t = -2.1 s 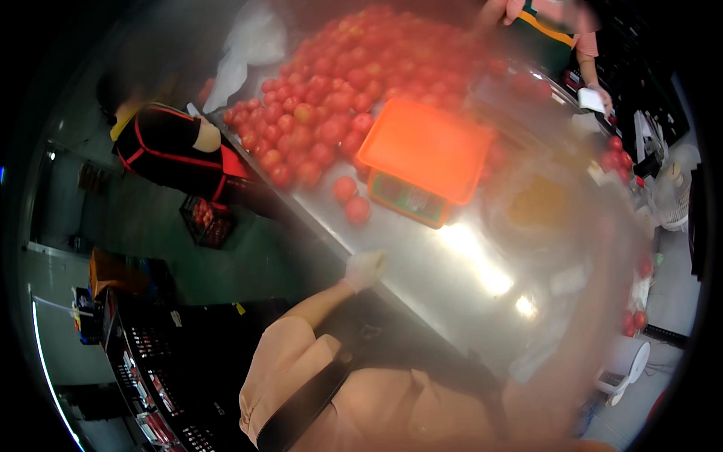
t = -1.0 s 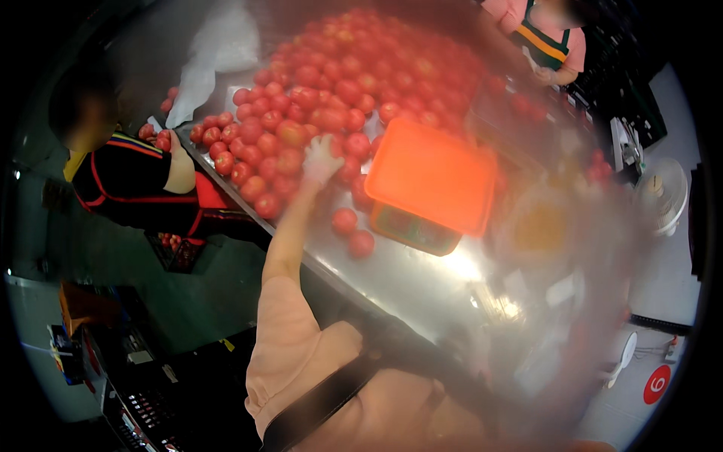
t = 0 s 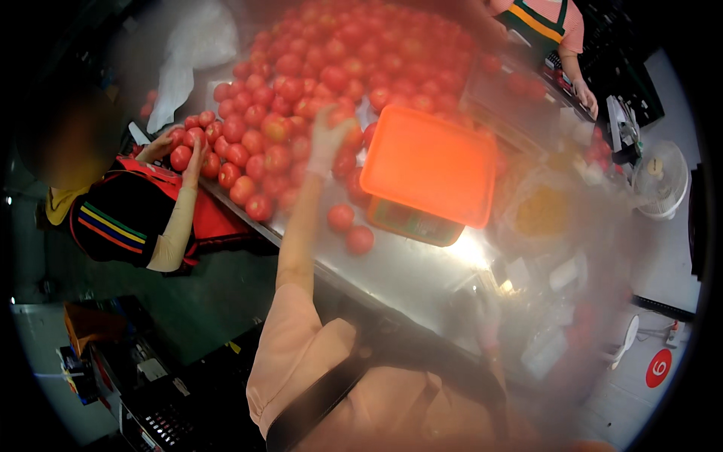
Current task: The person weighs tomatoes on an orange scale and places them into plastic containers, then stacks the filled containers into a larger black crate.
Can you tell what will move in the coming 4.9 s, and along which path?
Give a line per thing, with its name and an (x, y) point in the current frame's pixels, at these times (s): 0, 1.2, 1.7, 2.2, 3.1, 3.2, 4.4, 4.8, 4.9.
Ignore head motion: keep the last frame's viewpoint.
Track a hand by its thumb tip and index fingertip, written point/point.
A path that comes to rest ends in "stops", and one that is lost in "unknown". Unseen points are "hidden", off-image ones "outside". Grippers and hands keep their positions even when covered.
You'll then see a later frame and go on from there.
red tomato: hidden hidden hidden (329, 34) (444, 155) stops
red tomato: hidden hidden hidden hidden (317, 42) (322, 47) (424, 108) stops
left hand: (355, 121)/(344, 107) (317, 89)/(302, 71) (350, 62)/(344, 45) (312, 33)/(316, 23) (323, 44)/(312, 44) (327, 52)/(317, 47) (370, 59)/(367, 39) (387, 72)/(391, 56) (387, 73)/(395, 59)
right hand: (477, 299)/(479, 292) (476, 281)/(475, 275) (470, 278)/(469, 272) (491, 256)/(494, 246) (436, 176)/(451, 144) (435, 176)/(452, 144) (462, 211)/(478, 191) (467, 214)/(478, 195) (467, 214)/(478, 196)

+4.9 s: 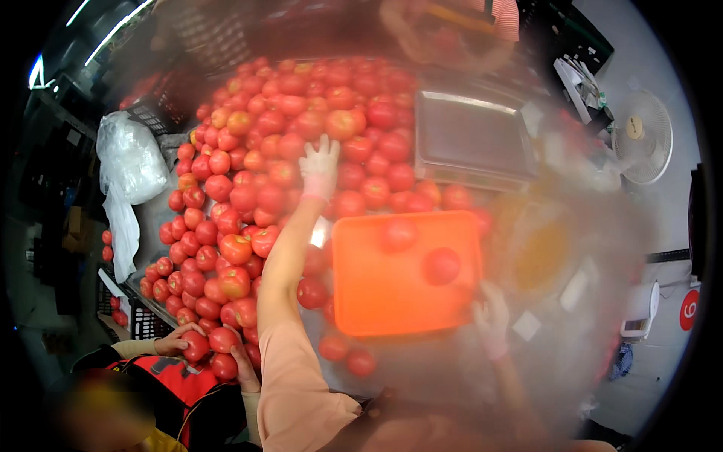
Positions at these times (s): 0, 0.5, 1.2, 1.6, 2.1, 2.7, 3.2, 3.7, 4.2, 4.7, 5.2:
red tomato: (441, 267) (441, 267) (441, 267) (441, 267) (441, 267) (441, 267) (441, 267) (441, 267) (441, 267) (437, 250) (501, 366)
red tomato: hidden (328, 161) (389, 282) (392, 282) (392, 282) (386, 279) (383, 271) (383, 271) (383, 271) (387, 265) (443, 327)
clear plastic clamshell container: hidden hidden hidden (482, 346) (482, 346) (482, 346) (482, 346) (501, 358) (514, 376) stops
small white pad: hidden hidden hidden hidden hidden hidden hidden (607, 281) (485, 374) (502, 385) (502, 385)
left hand: (331, 165)/(333, 144) (319, 155)/(321, 143) (365, 268)/(357, 248) (272, 307)/(262, 291) (268, 340)/(256, 328) (404, 295)/(399, 279) (457, 353)/(459, 333) (455, 355)/(454, 334) (286, 269)/(285, 264) (397, 273)/(390, 242) (445, 340)/(443, 308)
right hand: (478, 304)/(484, 285) (487, 303)/(491, 287) (490, 342)/(493, 331) (511, 343)/(513, 333) (484, 310)/(488, 295) (533, 289)/(543, 275) (560, 280)/(560, 280) (594, 282)/(592, 282) (488, 373)/(488, 370) (429, 266)/(429, 241) (491, 375)/(494, 349)

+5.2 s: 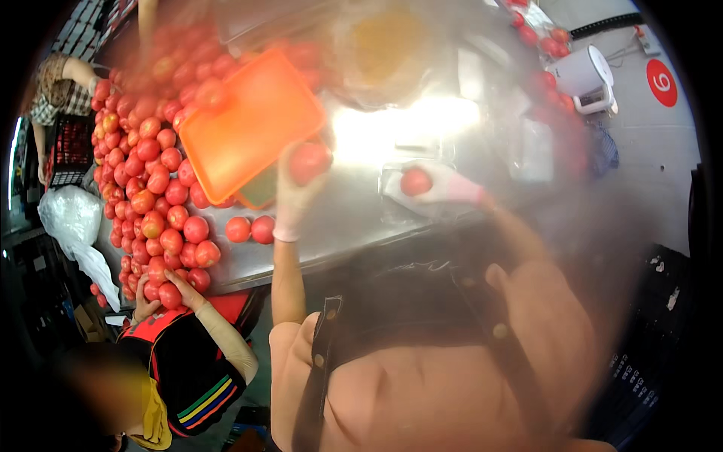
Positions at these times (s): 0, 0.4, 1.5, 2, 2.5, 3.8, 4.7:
red tomato: (416, 181) (429, 202) hidden hidden hidden hidden hidden
red tomato: (308, 162) (399, 196) hidden hidden hidden hidden hidden
clear plastic clamshell container: (418, 172) (418, 172) hidden (426, 147) (427, 180) (430, 198) (418, 200)
left hand: (322, 175)/(298, 144) (402, 213)/(400, 175) (430, 228)/(432, 206) (440, 234)/(448, 211) (434, 232)/(444, 218) (430, 196)/(439, 183) (377, 220)/(379, 209)
right hand: (414, 196)/(403, 167) (428, 217)/(415, 191) (216, 113)/(200, 84) (419, 176)/(417, 140) (441, 207)/(431, 187) (462, 164)/(444, 160) (448, 219)/(446, 202)

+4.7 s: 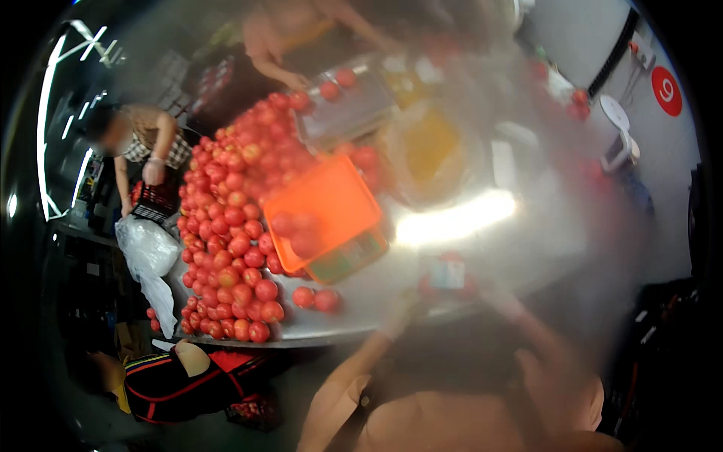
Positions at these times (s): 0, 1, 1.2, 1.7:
left hand: (417, 298)/(421, 290) (413, 246)/(398, 238) (417, 223)/(393, 211) (422, 268)/(426, 274)
right hand: (479, 296)/(478, 282) (421, 146)/(424, 145) (430, 167)/(432, 167) (454, 260)/(456, 268)

